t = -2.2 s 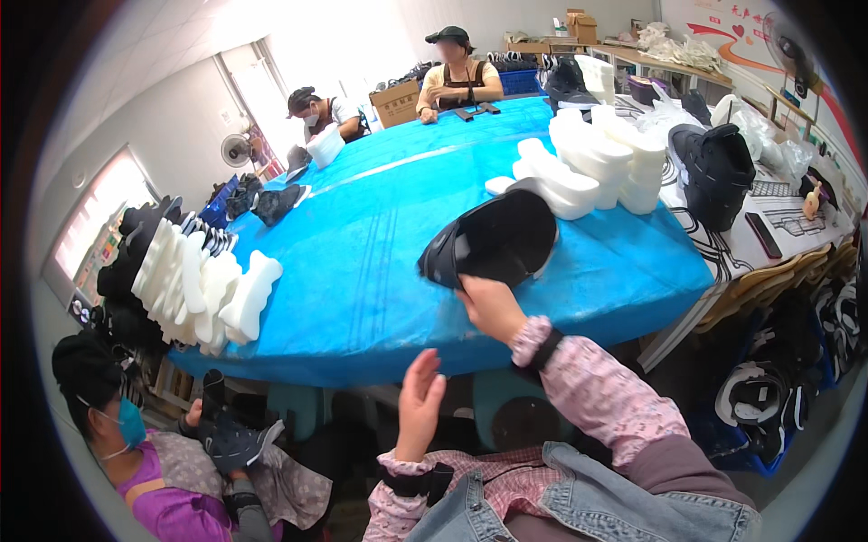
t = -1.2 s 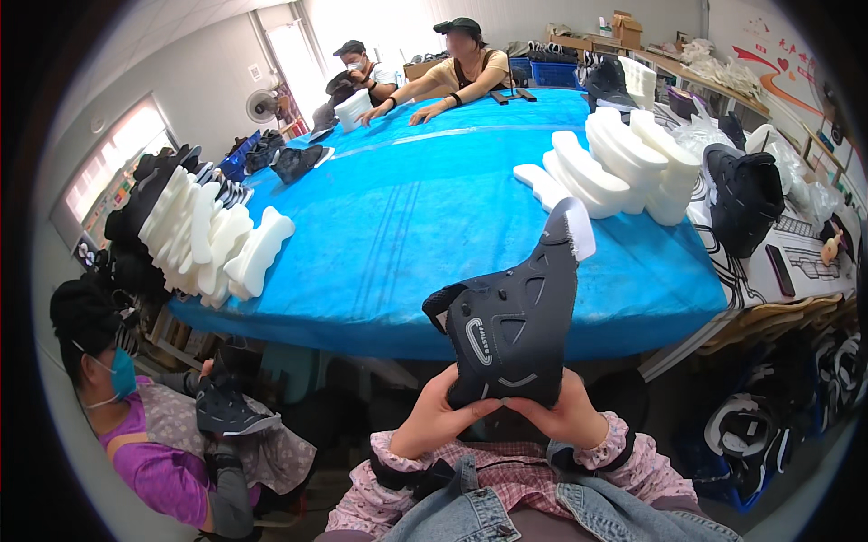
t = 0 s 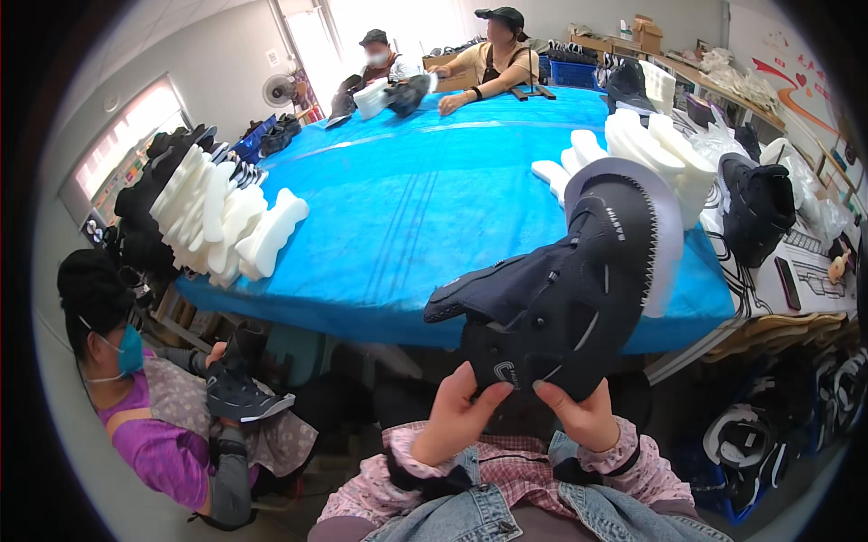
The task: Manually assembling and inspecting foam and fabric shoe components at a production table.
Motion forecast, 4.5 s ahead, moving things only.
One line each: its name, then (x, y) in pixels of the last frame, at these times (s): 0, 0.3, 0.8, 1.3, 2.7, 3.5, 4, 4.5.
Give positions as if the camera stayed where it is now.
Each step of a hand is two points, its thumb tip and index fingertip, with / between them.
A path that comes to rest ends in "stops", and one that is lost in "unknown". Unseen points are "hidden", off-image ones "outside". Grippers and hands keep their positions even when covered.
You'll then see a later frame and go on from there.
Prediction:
black shoe upper: (563, 298) (568, 300) (563, 291) (564, 261) (780, 169) (784, 173) (772, 174) (765, 177)
left hand: (505, 387)/(508, 373) (529, 393)/(531, 372) (537, 374)/(527, 346) (531, 310)/(522, 287) (454, 343)/(449, 299) (443, 344)/(449, 304) (446, 335)/(450, 313) (449, 336)/(454, 301)
right hand: (539, 386)/(534, 366) (547, 380)/(544, 360) (550, 362)/(550, 349) (569, 287)/(543, 263) (780, 180)/(788, 169) (792, 186)/(807, 179) (768, 180)/(784, 179) (773, 183)/(794, 176)

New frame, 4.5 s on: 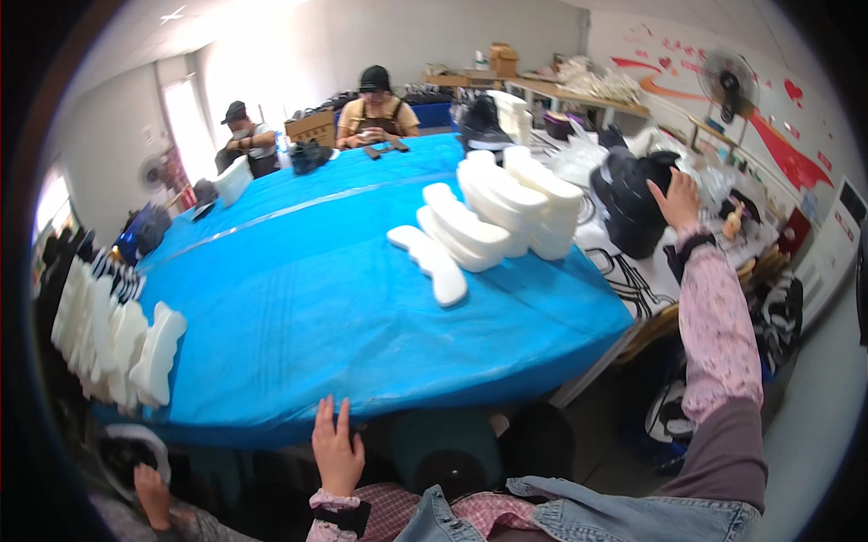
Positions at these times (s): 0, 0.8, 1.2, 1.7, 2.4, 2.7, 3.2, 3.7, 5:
white wavy foam pad: (433, 262) (433, 262) (433, 262) (429, 257) (481, 292) (483, 284) stops
left hand: (353, 433)/(344, 400) (368, 435)/(357, 402) (292, 348)/(282, 338) unknown
right hand: (650, 179)/(672, 164) (540, 290)/(548, 280) (538, 292)/(545, 283) (442, 292)/(447, 263) (517, 326)/(528, 301) (519, 332)/(533, 310) unknown

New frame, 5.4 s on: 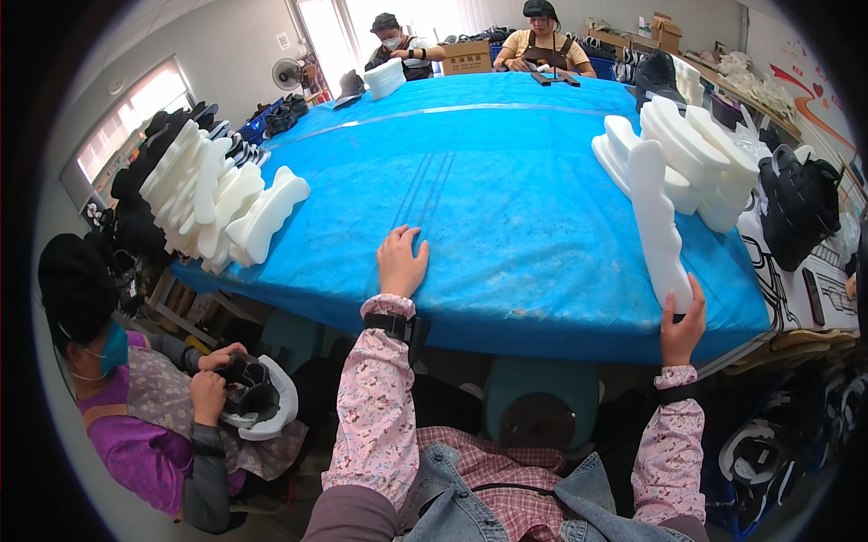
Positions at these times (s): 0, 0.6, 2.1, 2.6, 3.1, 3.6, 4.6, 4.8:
white wavy foam pad: (656, 226) (656, 226) (513, 190) (535, 188) (543, 169) (525, 174) (552, 194) (553, 188)
left hand: (424, 240)/(416, 227) (425, 240)/(417, 226) (475, 172)/(468, 167) (401, 156)/(429, 131) (485, 150)/(485, 151) (521, 176)/(506, 155) (542, 185)/(533, 163) (538, 185)/(532, 174)
right hand: (673, 290)/(691, 272) (674, 287)/(692, 270) (573, 200)/(579, 189) (582, 198)/(589, 191) (601, 177)/(590, 177) (588, 180)/(578, 177) (579, 186)/(582, 166) (576, 182)/(578, 168)

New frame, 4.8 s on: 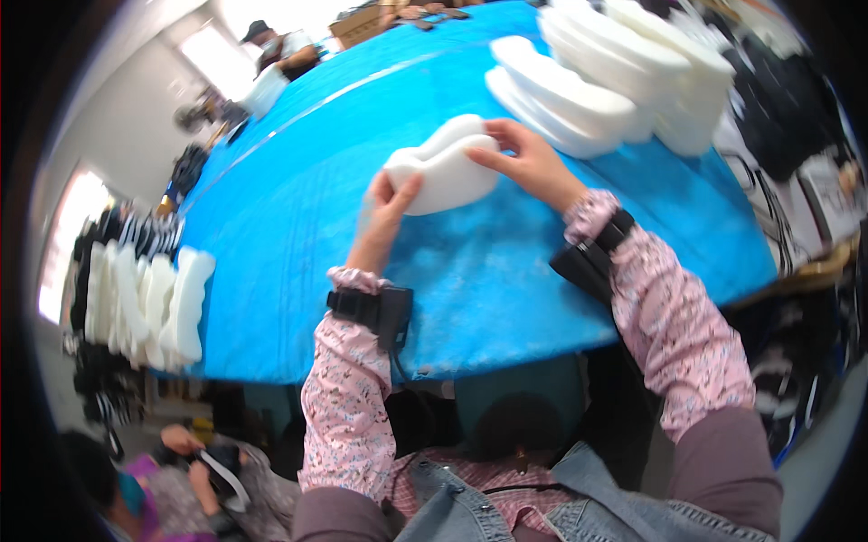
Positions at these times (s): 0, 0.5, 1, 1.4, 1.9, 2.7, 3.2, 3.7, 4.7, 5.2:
left hand: (420, 174)/(415, 157) (413, 176)/(404, 154) (413, 175)/(401, 150) (421, 181)/(399, 155) (421, 180)/(402, 143) (417, 181)/(405, 157) (441, 189)/(441, 148) (441, 182)/(437, 146) (398, 167)/(405, 155) (395, 166)/(397, 172)
right hand: (465, 155)/(471, 126) (469, 156)/(480, 124) (474, 163)/(485, 133) (477, 158)/(489, 137) (476, 161)/(486, 138) (478, 156)/(484, 132) (476, 178)/(474, 144) (475, 181)/(478, 152) (477, 178)/(478, 157) (479, 180)/(478, 162)

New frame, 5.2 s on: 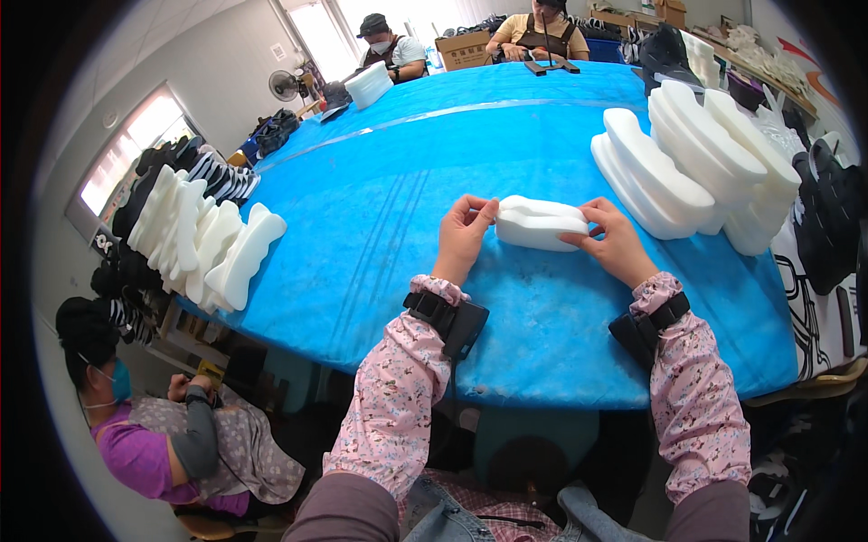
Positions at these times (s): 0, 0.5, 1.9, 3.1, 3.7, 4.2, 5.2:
white wavy foam pad: (541, 224) (537, 203) (553, 214) (660, 271) (635, 238) (647, 270) (650, 481)
left hand: (496, 198)/(494, 204) (477, 191)/(486, 206) (499, 205)/(501, 204) (511, 300)/(526, 252) (489, 270)/(499, 233) (480, 362)/(509, 289) (665, 499)/(716, 472)
right hand: (565, 233)/(568, 216) (570, 216)/(575, 204) (575, 224)/(589, 216) (656, 305)/(685, 299) (615, 269)/(648, 271) (627, 308)/(673, 296) (618, 509)/(617, 497)

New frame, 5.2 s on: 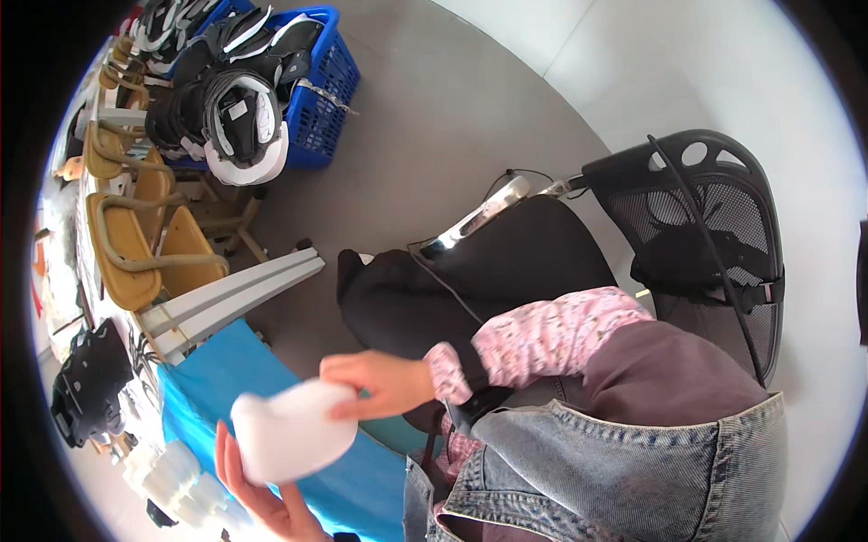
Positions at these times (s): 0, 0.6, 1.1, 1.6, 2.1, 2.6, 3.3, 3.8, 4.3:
white wavy foam pad: (293, 431) (339, 375) (657, 1) (771, 112) (383, 452) (406, 476) (419, 478) (420, 520) (423, 536)
left hand: (278, 472)/(227, 433) (308, 453)/(263, 405) (311, 473)/(277, 429) (341, 475)/(328, 433) (359, 510)/(339, 473) (380, 509)/(358, 481) (394, 514)/(371, 490) (401, 540)/(377, 526) outside/(384, 541)
right hand: (333, 416)/(335, 395) (398, 367)/(395, 335) outside (776, 143)/(774, 99) (475, 440)/(457, 368) (513, 481)/(483, 408) (516, 480)/(489, 409) (506, 526)/(475, 464) outside/(463, 493)

